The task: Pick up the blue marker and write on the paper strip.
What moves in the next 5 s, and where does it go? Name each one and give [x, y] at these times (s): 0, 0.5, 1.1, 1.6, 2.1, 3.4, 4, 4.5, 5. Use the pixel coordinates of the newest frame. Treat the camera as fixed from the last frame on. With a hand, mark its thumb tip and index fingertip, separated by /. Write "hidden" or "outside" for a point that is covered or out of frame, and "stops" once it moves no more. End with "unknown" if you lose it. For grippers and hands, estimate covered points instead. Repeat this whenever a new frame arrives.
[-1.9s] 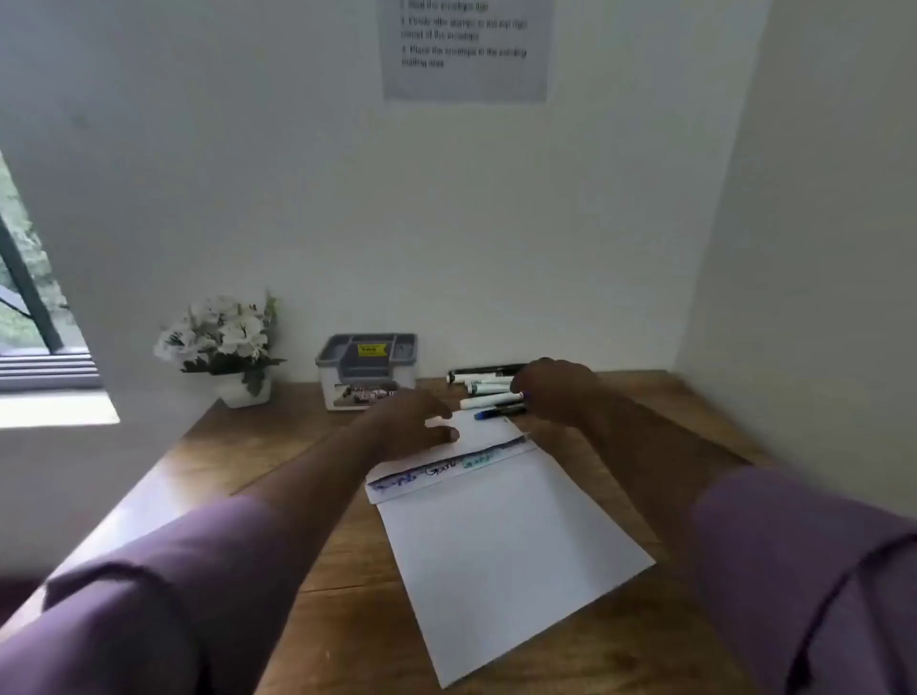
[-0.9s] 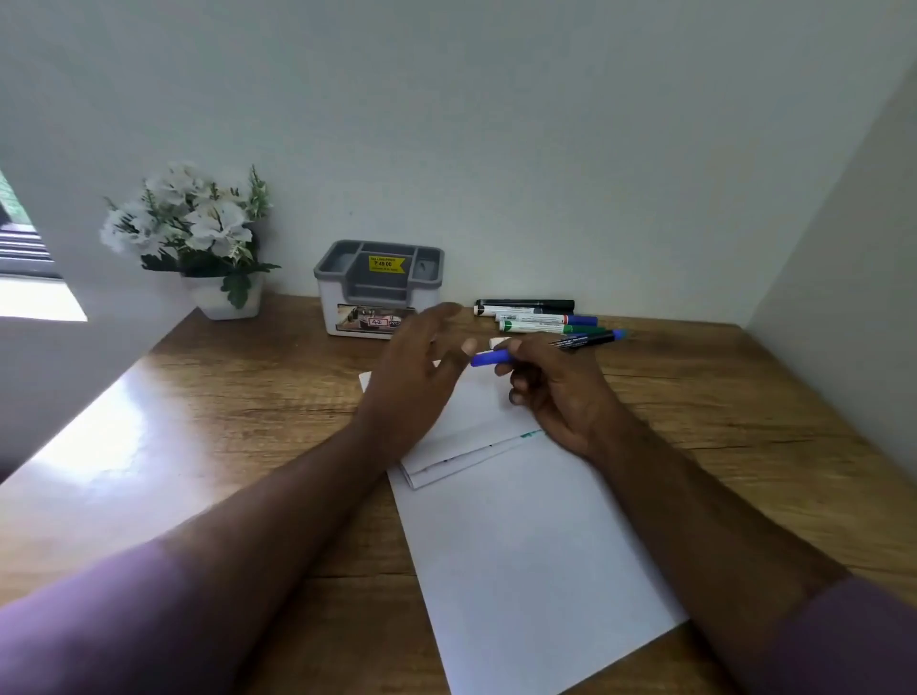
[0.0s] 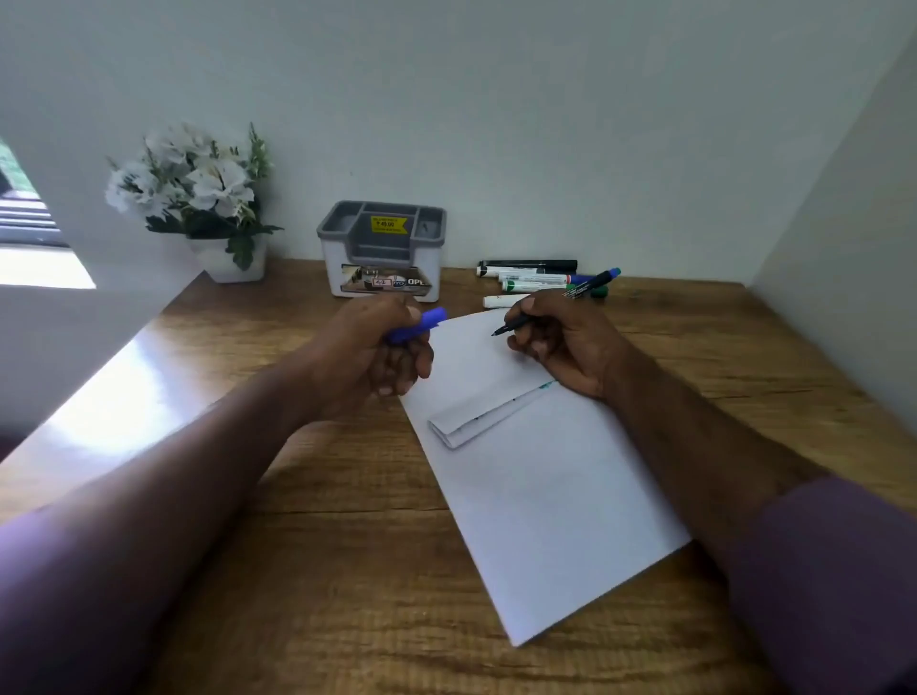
thin black marker with blue ends: [565, 298] [567, 294] [553, 372] [544, 377] [546, 376] [557, 361] [555, 390] [558, 367] [599, 279]
slim blue marker cap: [417, 325] [406, 373] [393, 428] stops
folded paper strip: [502, 404] [514, 414] [488, 437] [502, 411] stops
white paper sheet: [542, 466] [569, 463] [566, 472] stops
left hand: [418, 318]/[423, 334] [497, 421]/[518, 391] [471, 440]/[500, 402] [471, 439]/[502, 396] [470, 439]/[498, 409] [467, 441]/[485, 420] [466, 441]/[500, 404] [471, 442]/[498, 400] [467, 442]/[513, 399]
right hand: [518, 307]/[518, 314] [510, 300]/[503, 303] [487, 409]/[484, 414] [481, 419]/[475, 423] [481, 421]/[477, 425] [497, 403]/[496, 415] [482, 433]/[475, 437] [495, 400]/[491, 410] [531, 272]/[534, 278]

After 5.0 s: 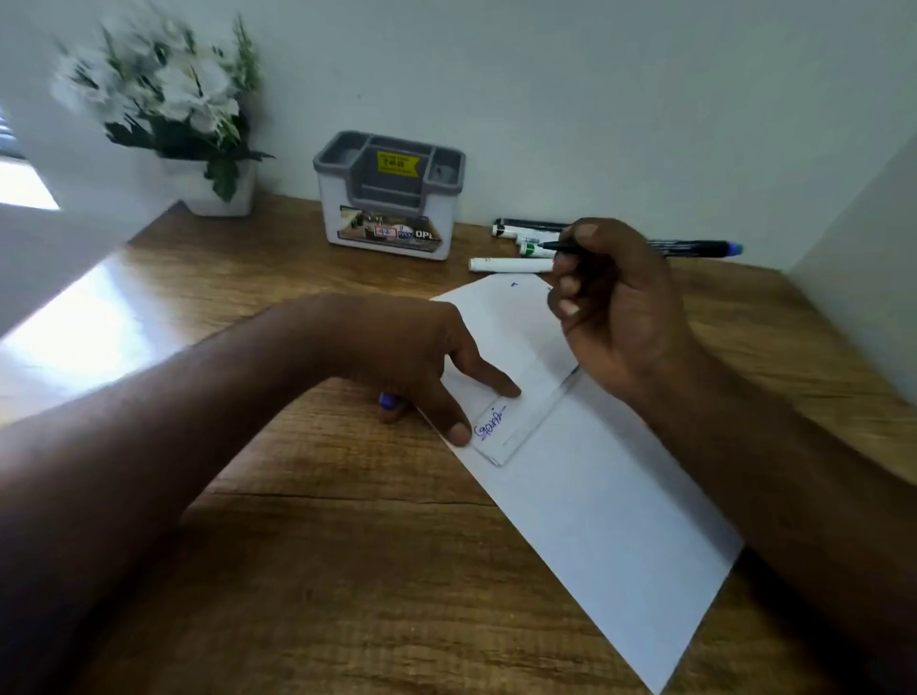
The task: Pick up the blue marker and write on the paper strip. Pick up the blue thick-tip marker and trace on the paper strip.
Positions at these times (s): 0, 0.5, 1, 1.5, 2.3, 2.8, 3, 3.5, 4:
thin black marker with blue ends: [653, 248] [583, 285] [534, 287] [530, 291] [341, 140] [310, 120] [307, 126] [338, 158] [338, 158]
slim blue marker cap: [388, 400] [393, 273] [426, 282] [449, 298] [291, 138] [288, 114] [298, 117] [335, 152] [335, 152]
left hand: [474, 427]/[528, 381] [419, 193]/[426, 237] [451, 230]/[454, 265] [464, 239]/[479, 282] [348, 154]/[323, 133] [313, 121]/[314, 108] [315, 134]/[308, 83] [452, 210]/[456, 193] [488, 268]/[488, 265]
right hand: [566, 234]/[573, 240] [512, 263]/[521, 260] [500, 273]/[499, 279] [473, 291]/[478, 291] [475, 281]/[495, 227] [422, 330]/[430, 293] [421, 329]/[429, 290] [458, 289]/[460, 273] [552, 254]/[538, 241]

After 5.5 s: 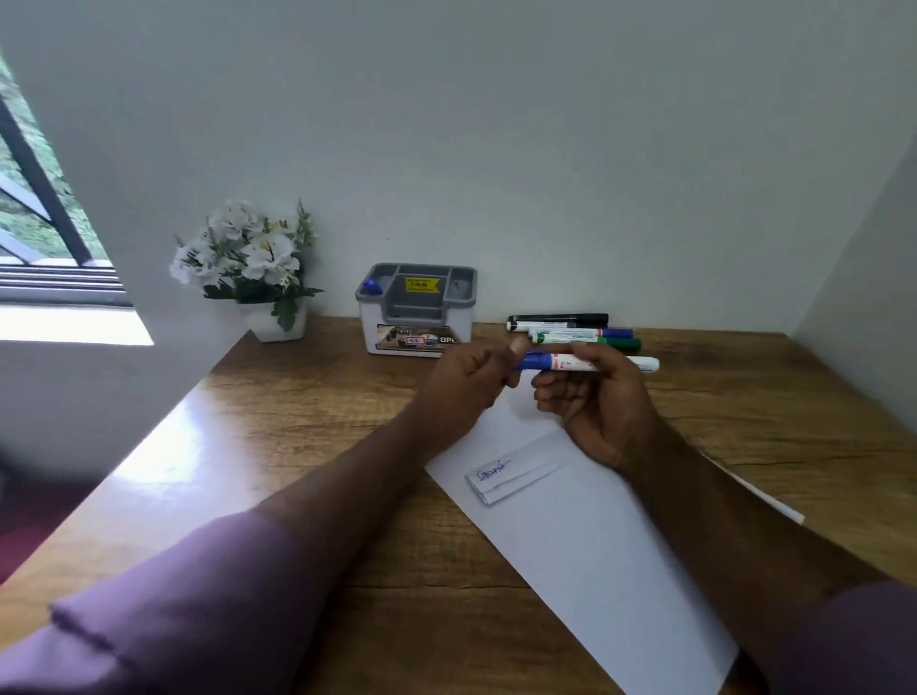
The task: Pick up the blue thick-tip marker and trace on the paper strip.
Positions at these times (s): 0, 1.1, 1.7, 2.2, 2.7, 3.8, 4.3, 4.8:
thick white and blue marker: [587, 364] [611, 351] [553, 389] [551, 400] [564, 384] [566, 392] [569, 385] [554, 401]
thick blue marker cap: [533, 361] hidden [464, 429] stops
left hand: [520, 342]/[518, 379] [511, 486]/[541, 442] [510, 487]/[534, 433] [509, 485]/[512, 426] [507, 486]/[502, 437] [506, 484]/[502, 451] stops
right hand: [567, 346]/[538, 358] [560, 348]/[556, 352] [518, 424]/[523, 438] [514, 439]/[522, 447] [530, 420]/[538, 432] [531, 428]/[537, 436] [535, 420]/[544, 428] [525, 429]/[533, 436]

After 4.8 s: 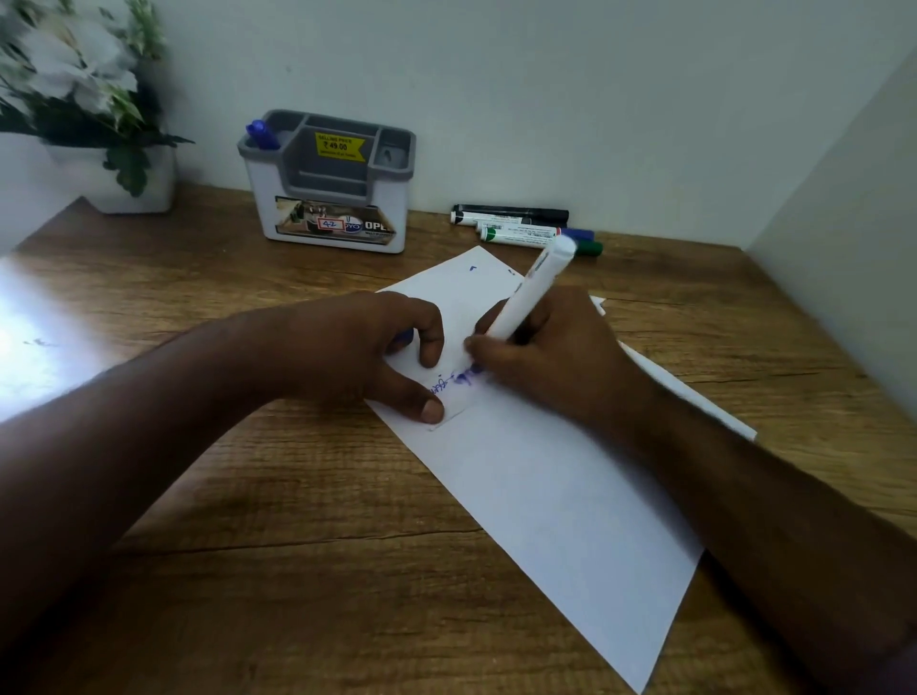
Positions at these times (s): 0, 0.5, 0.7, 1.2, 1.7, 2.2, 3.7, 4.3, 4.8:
thick white and blue marker: [521, 304] [551, 285] [625, 228] [521, 238] [456, 250] [446, 256] [341, 31] [380, 150] [380, 150]
thick blue marker cap: [403, 338] [403, 339] [403, 337] [370, 291] [340, 251] [351, 246] outside [377, 128] [377, 128]
left hand: [447, 411]/[446, 365] [447, 409]/[444, 364] [445, 409]/[444, 362] [392, 258]/[385, 269] [344, 224]/[363, 218] [358, 221]/[386, 229] [332, 1]/outside [443, 158]/[430, 167] [510, 288]/[498, 269]
right hand: [471, 340]/[480, 350] [482, 331]/[495, 345] [531, 236]/[532, 255] [472, 228]/[470, 236] [442, 257]/[457, 235] [435, 269]/[445, 241] [417, 288]/[434, 217] [443, 261]/[445, 228] [533, 217]/[530, 208]

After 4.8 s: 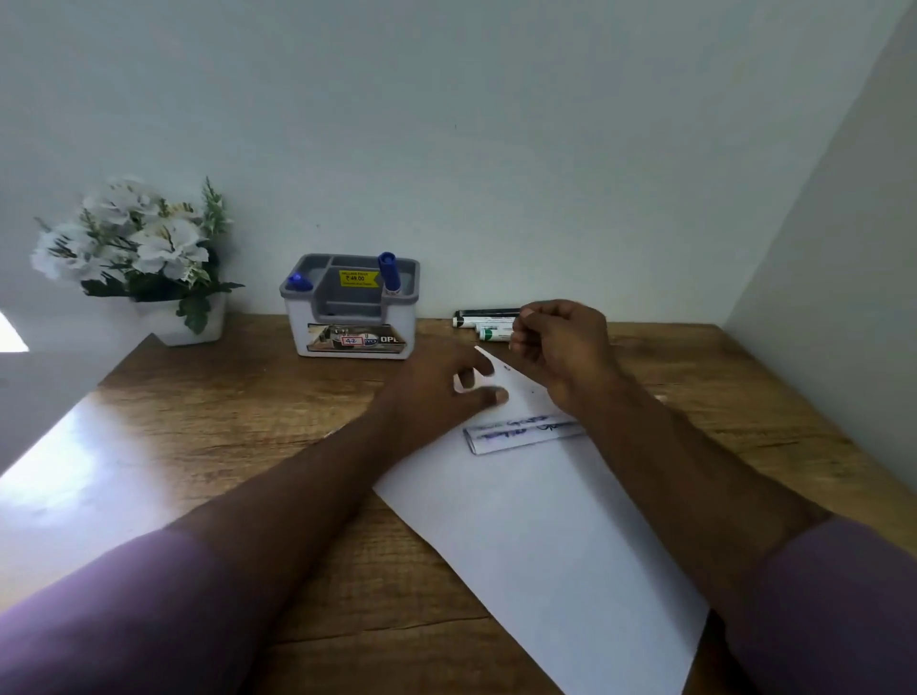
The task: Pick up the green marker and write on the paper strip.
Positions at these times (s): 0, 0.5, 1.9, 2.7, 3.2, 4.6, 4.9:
white and green marker: [499, 334] [514, 339] [662, 382] [651, 400] [633, 408] [647, 399] [652, 395]
green marker cap: hidden hidden [446, 370] [498, 439] stops
folded paper strip: [542, 431] [554, 436] [534, 455] [556, 452] stops
left hand: [505, 386]/[494, 369] [527, 447]/[532, 442] [458, 333]/[470, 368] [547, 453]/[535, 415] stops
right hand: [521, 323]/[517, 317] [539, 345]/[531, 329] [592, 354]/[597, 363] [569, 395]/[576, 404] [560, 409]/[568, 415] [576, 395]/[583, 402] [580, 393]/[585, 401]

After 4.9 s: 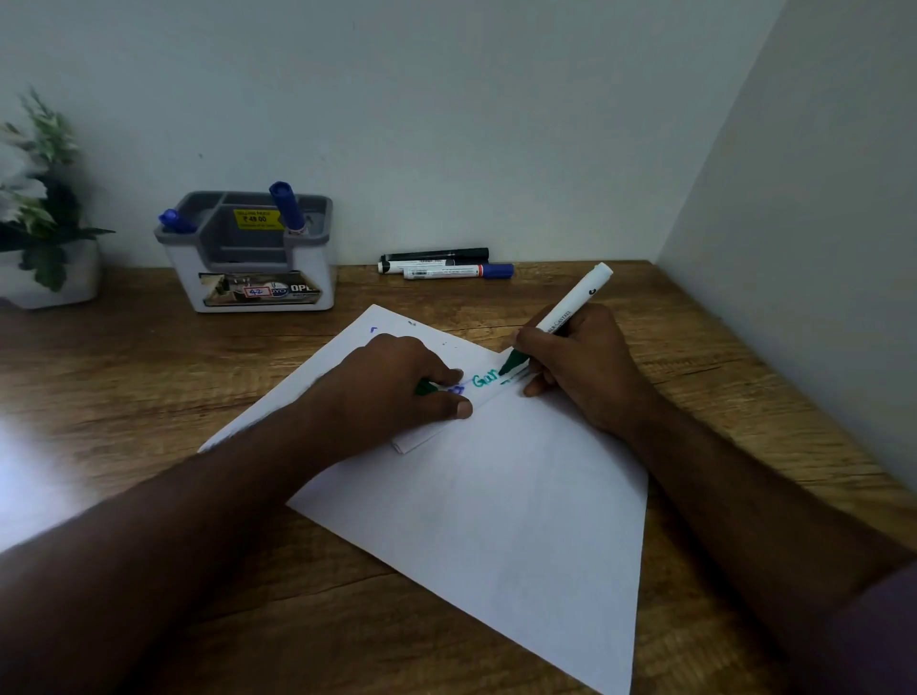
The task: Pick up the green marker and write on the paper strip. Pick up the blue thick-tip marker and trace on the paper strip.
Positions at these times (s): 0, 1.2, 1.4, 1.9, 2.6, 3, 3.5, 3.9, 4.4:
white and green marker: [557, 317] [558, 316] [585, 276] [492, 287] [453, 307] [459, 291] [227, 86] [288, 172] [314, 221]
green marker cap: [424, 387] [426, 386] [426, 388] [358, 319] [391, 321] [405, 302] [182, 48] [285, 168] [312, 214]
left hand: [475, 398]/[465, 362] [474, 398]/[464, 361] [473, 399]/[464, 362] [354, 266]/[374, 299] [389, 295]/[403, 308] [398, 281]/[406, 292] [219, 71]/[160, 11] [299, 161]/[281, 142] [414, 276]/[428, 263]
right hand: [510, 334]/[516, 341] [509, 329]/[512, 337] [525, 271]/[529, 272] [460, 271]/[464, 278] [430, 302]/[427, 302] [413, 298]/[412, 298] [376, 360]/[384, 340] [381, 364]/[384, 344] [389, 361]/[395, 351]

